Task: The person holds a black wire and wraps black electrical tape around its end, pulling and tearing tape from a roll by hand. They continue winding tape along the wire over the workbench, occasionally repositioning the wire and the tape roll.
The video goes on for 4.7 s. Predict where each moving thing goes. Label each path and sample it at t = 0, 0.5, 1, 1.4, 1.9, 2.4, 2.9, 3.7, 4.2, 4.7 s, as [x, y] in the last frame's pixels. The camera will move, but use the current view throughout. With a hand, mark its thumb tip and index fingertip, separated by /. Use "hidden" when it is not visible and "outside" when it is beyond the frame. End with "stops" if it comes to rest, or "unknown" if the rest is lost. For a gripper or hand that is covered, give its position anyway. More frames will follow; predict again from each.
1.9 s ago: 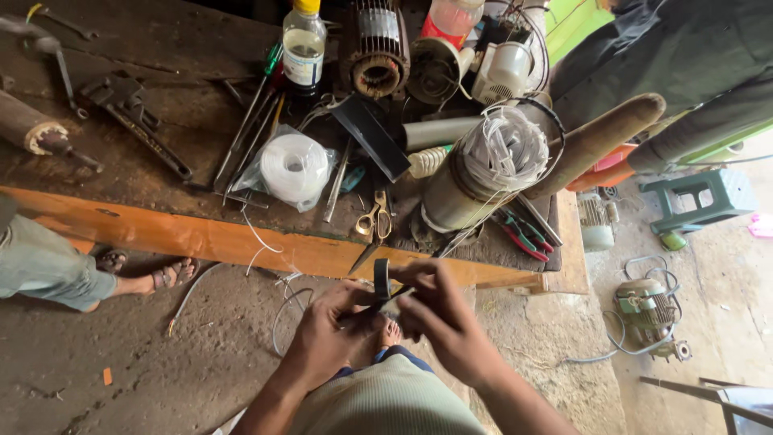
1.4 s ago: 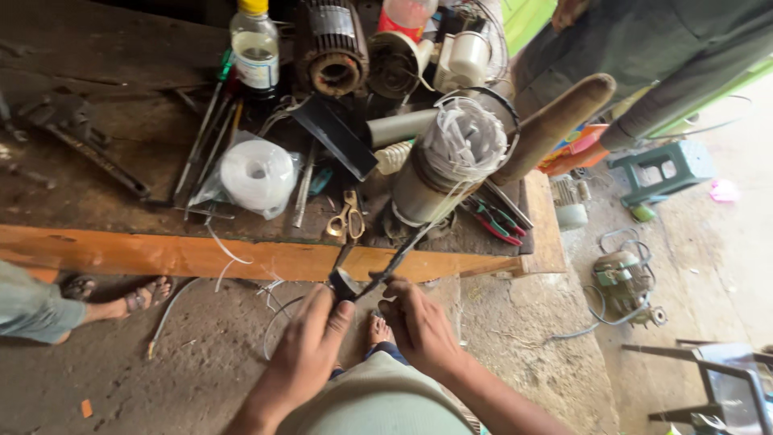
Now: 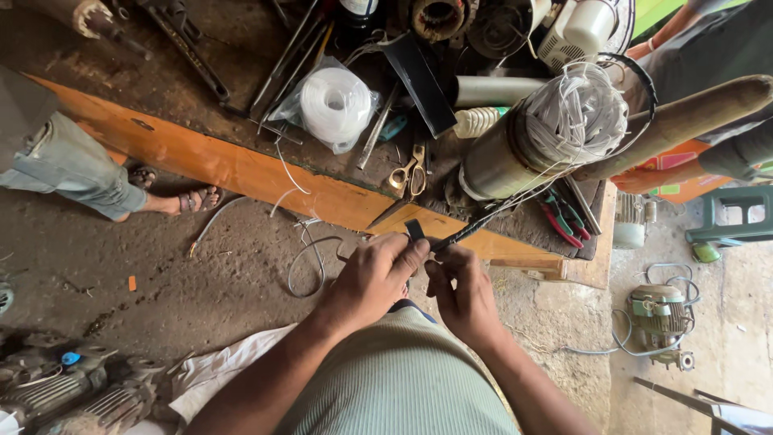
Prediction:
roll of black electrical tape: [414, 232] [428, 217] [430, 218] [438, 232] [450, 259] [440, 222] [455, 257] [431, 221] [459, 244] [458, 250]
black taped wire: [449, 240] [450, 237] [446, 236] [453, 234] [434, 243] [459, 237] [460, 238] [451, 239] [464, 240] [471, 235]
left hand: [427, 244]/[403, 261] [435, 239]/[412, 255] [426, 252]/[420, 222] [429, 256]/[434, 233] [440, 271]/[432, 241] [454, 223]/[430, 250] [444, 253]/[441, 236] [447, 245]/[423, 250] [452, 253]/[451, 230] [446, 260]/[445, 238]
right hand: [430, 267]/[444, 254] [461, 238]/[463, 217] [457, 243]/[452, 222] [474, 227]/[462, 215] [467, 235]/[449, 220] [473, 232]/[458, 220] [491, 235]/[467, 222] [469, 246]/[455, 231] [470, 244]/[464, 228] [465, 239]/[471, 231]

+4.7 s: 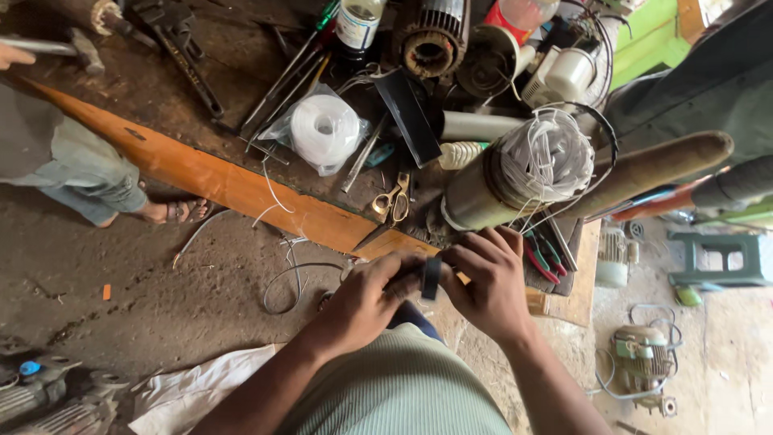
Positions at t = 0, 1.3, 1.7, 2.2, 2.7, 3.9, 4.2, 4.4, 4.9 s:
roll of black electrical tape: [431, 278] [420, 237] [422, 239] [452, 240] [452, 244] [465, 272] [455, 236] [454, 234] [464, 240]
black taped wire: [444, 263] [449, 259] [446, 257] [434, 263] [452, 258] [453, 254] [442, 252] [473, 251] [448, 264]
left hand: [419, 287]/[420, 265] [440, 251]/[418, 260] [434, 253]/[415, 262] [440, 274]/[435, 262] [434, 256]/[422, 258] [442, 261]/[432, 252] [446, 267]/[438, 262] [459, 240]/[442, 256] [458, 274]/[457, 256]
right hand: [439, 268]/[445, 260] [480, 272]/[491, 268] [441, 281]/[452, 266] [470, 260]/[478, 235] [454, 276]/[465, 262] [470, 273]/[484, 261] [491, 260]/[498, 236] [479, 265]/[490, 247] [505, 264]/[513, 239]

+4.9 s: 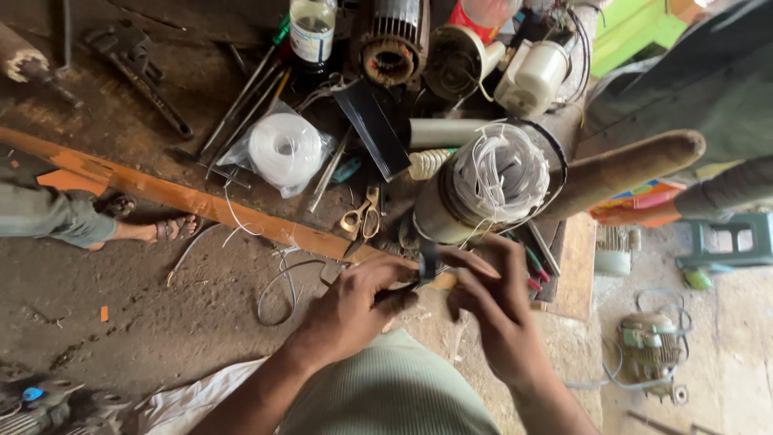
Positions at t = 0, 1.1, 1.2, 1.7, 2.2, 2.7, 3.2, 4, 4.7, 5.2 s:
roll of black electrical tape: [428, 260] [439, 268] [446, 280] [417, 239] [449, 267] [462, 269] [431, 236] [461, 263] [444, 263] [442, 264]
black taped wire: [408, 288] [435, 263] [423, 269] [438, 252] [426, 260] [430, 256] [411, 268] [440, 254] [426, 252] [439, 257]
left hand: [418, 298]/[419, 278] [430, 261]/[420, 259] [423, 282]/[421, 265] [431, 251]/[405, 247] [425, 264]/[424, 252] [422, 245]/[403, 274] [425, 271]/[415, 262] [431, 240]/[418, 256] [424, 263]/[425, 245] [448, 250]/[435, 240]
right hand: [469, 283]/[478, 256] [446, 279]/[453, 262] [467, 267]/[473, 250] [461, 246]/[451, 235] [459, 272]/[447, 237] [467, 263]/[468, 252] [481, 259]/[482, 243] [476, 271]/[484, 252] [465, 280]/[469, 252] [449, 268]/[437, 264]

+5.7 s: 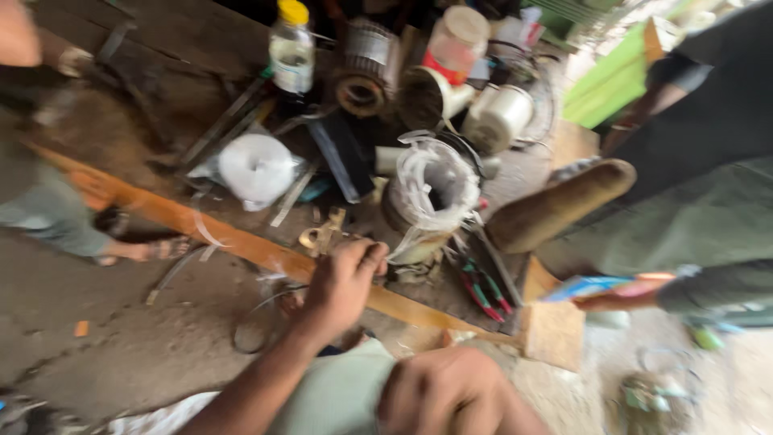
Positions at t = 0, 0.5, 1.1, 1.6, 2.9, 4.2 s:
roll of black electrical tape: [389, 292] [392, 305] [397, 324] [408, 332] [293, 350] hidden
black taped wire: [379, 265] [378, 273] [369, 280] [366, 293] [321, 308] [343, 319]
left hand: [384, 248]/[378, 265] [365, 274]/[377, 262] [380, 323]/[375, 306] [354, 314]/[362, 286] [273, 334]/[282, 313] [308, 317]/[303, 343]
right hand: [456, 394]/[421, 409] [402, 323]/[402, 310] [392, 351]/[400, 337] [413, 355]/[416, 355] [296, 391]/[295, 367] [326, 348]/[336, 349]

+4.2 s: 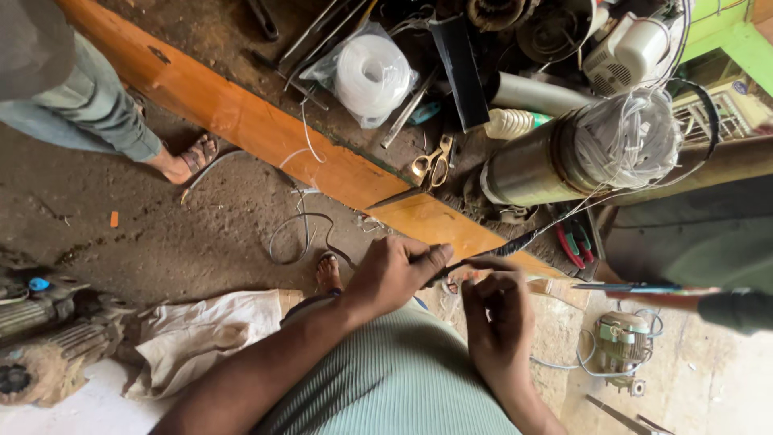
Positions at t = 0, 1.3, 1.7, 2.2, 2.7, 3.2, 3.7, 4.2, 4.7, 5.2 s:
roll of black electrical tape: hidden [453, 279] [436, 230] [447, 248] [443, 261] [444, 227] [452, 247] [467, 268] [454, 218] [472, 260]
black taped wire: [481, 257] [483, 250] [475, 247] [479, 251] [487, 251] [479, 246] [516, 241] [497, 253] [482, 240] [510, 245]
left hand: [448, 252]/[428, 273] [435, 254]/[420, 236] [441, 239]/[418, 253] [441, 284]/[436, 253] [439, 263]/[429, 256] [451, 240]/[421, 257] [457, 282]/[447, 260] [452, 257]/[446, 254] [467, 229]/[436, 245] [470, 263]/[473, 241]
right hand: [467, 283]/[482, 286] [463, 286]/[475, 274] [463, 294]/[474, 282] [494, 281]/[484, 259] [449, 282]/[459, 270] [467, 288]/[479, 279] [474, 280]/[478, 262] [477, 284]/[491, 275] [494, 280]/[509, 280] [508, 279]/[523, 263]

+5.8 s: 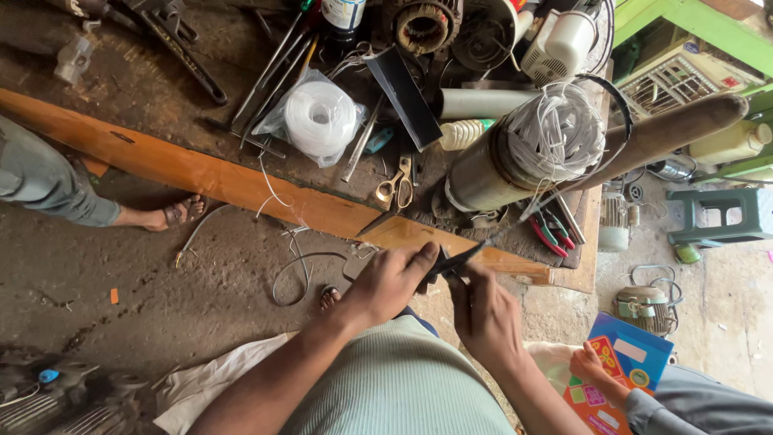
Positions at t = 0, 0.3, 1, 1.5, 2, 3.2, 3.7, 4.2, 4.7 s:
roll of black electrical tape: [435, 263] [447, 254] [456, 267] [450, 269] [448, 225] [468, 263] [448, 224] [461, 214] [493, 251]
black taped wire: [460, 259] [430, 269] [476, 250] [459, 250] [463, 242] [471, 244] [473, 233] [480, 231] [481, 235]
left hand: [437, 248]/[418, 281] [451, 289]/[442, 264] [443, 274]/[439, 256] [446, 238]/[425, 268] [456, 247]/[433, 249] [463, 247]/[446, 237] [463, 229]/[449, 251] [468, 235]/[454, 238] [465, 251]/[467, 234]
right hand: [459, 283]/[470, 270] [474, 277]/[483, 247] [482, 277]/[492, 268] [456, 276]/[463, 260] [491, 255]/[501, 235] [486, 254]/[497, 239] [469, 257]/[482, 248] [503, 231]/[506, 210] [516, 243]/[521, 232]

